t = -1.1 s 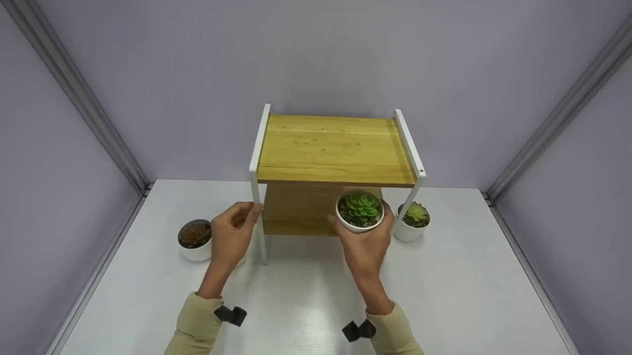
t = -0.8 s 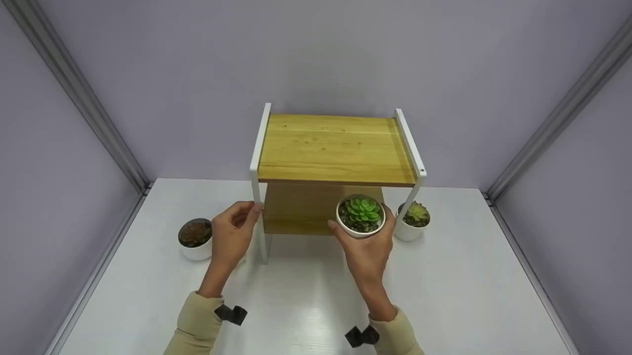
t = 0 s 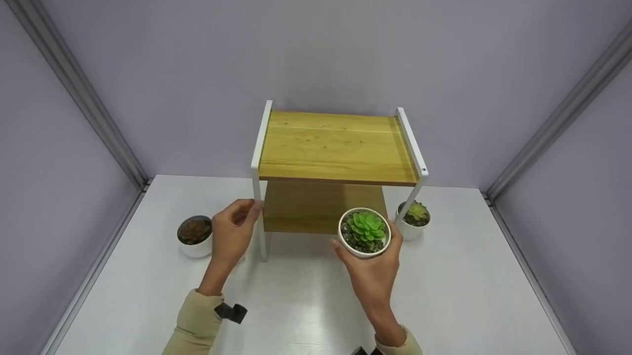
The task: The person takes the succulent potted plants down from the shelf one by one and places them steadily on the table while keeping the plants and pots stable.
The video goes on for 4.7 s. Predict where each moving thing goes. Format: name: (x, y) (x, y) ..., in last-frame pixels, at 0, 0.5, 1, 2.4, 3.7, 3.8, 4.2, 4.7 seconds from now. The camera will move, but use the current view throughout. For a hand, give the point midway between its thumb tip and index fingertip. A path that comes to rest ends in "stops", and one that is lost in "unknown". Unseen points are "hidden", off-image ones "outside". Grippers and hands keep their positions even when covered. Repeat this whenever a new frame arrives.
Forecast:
green succulent in white pot: (364, 234) (383, 243) (405, 246) (430, 248) (424, 252) stops
right hand: (360, 228) (377, 237) (399, 242) (425, 244) (421, 249) stops

